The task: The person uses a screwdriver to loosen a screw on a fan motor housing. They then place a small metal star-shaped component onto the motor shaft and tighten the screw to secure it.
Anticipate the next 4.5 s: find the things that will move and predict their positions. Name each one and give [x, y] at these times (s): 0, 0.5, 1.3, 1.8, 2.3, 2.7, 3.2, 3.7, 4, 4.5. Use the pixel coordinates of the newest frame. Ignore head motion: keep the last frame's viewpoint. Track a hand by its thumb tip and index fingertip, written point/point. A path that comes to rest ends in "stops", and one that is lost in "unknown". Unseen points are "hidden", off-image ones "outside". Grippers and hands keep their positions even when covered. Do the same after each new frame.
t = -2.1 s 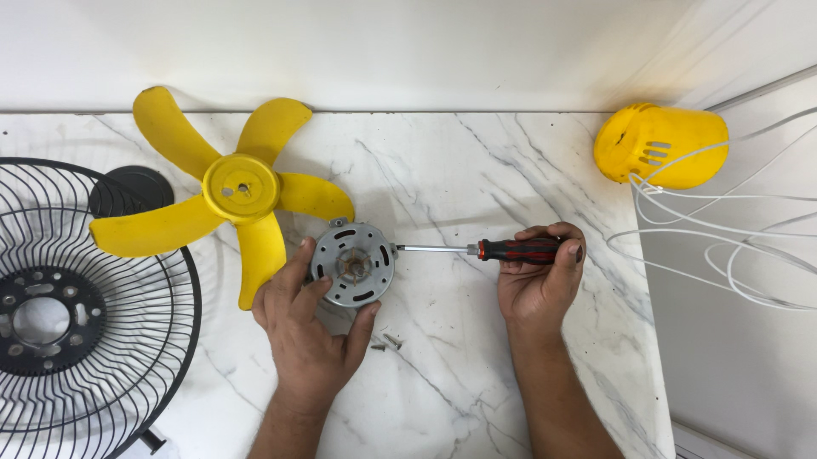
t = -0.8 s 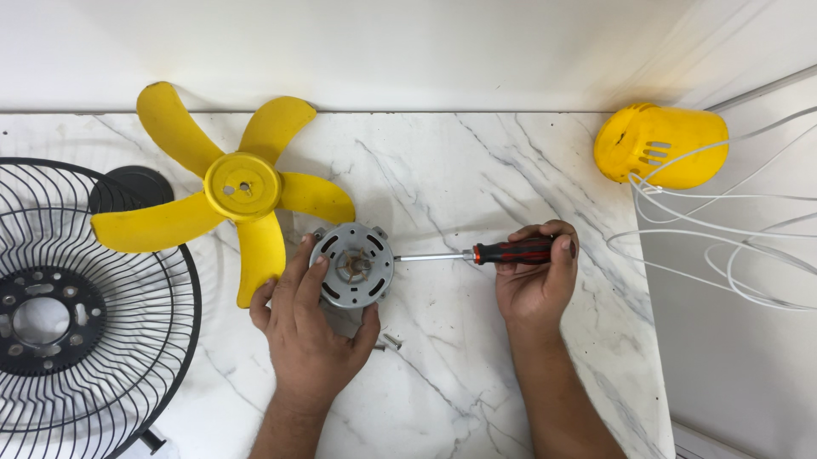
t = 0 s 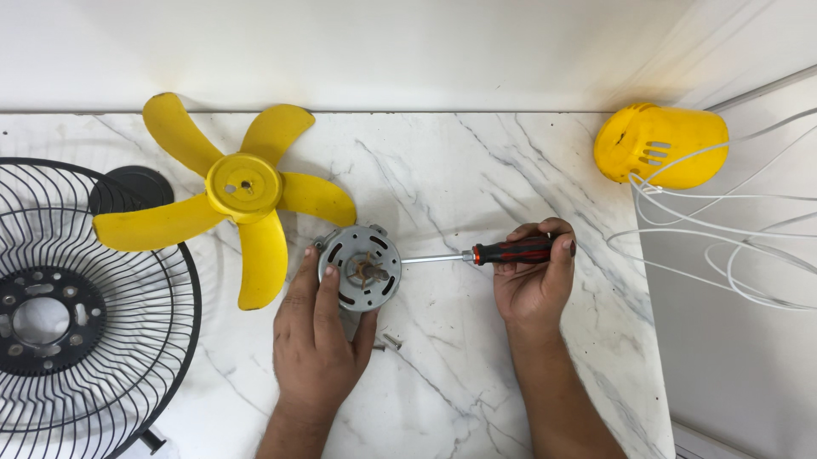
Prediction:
right hand: [570, 240]/[545, 229] [521, 253]/[538, 214] [515, 251]/[538, 217] [512, 256]/[541, 216] [512, 245]/[533, 215] [510, 243]/[528, 216] [516, 247]/[535, 217] [516, 249]/[530, 228] [511, 251]/[528, 224] [507, 255]/[527, 231]

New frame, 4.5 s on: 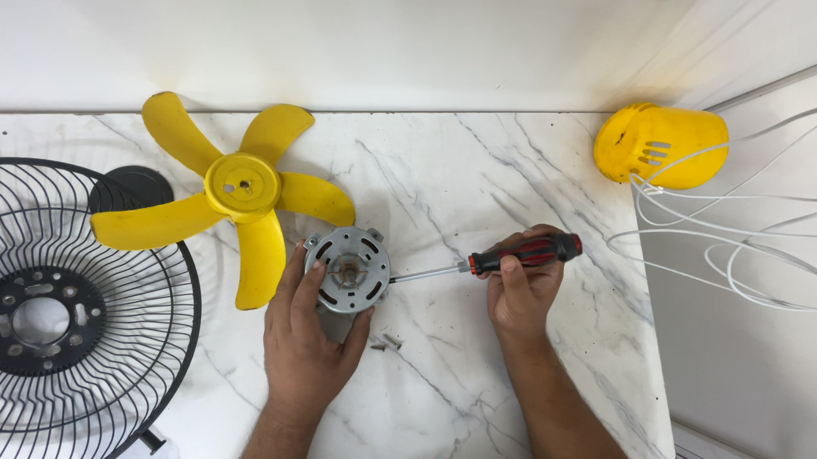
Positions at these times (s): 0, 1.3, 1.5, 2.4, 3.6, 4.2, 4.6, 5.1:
red and black screwdriver: [494, 260] [493, 268] [494, 259] [498, 251] [506, 252] [491, 236] [485, 219] [485, 219]
left hand: [366, 307]/[315, 261] [362, 308]/[313, 260] [368, 304]/[301, 252] [375, 308]/[323, 240] stops
right hand: [506, 256]/[526, 232] [510, 271]/[517, 231] [509, 249]/[515, 224] [498, 237]/[522, 215] [522, 239]/[539, 214] [495, 242]/[518, 206] [494, 223]/[507, 193] [494, 213]/[507, 188]

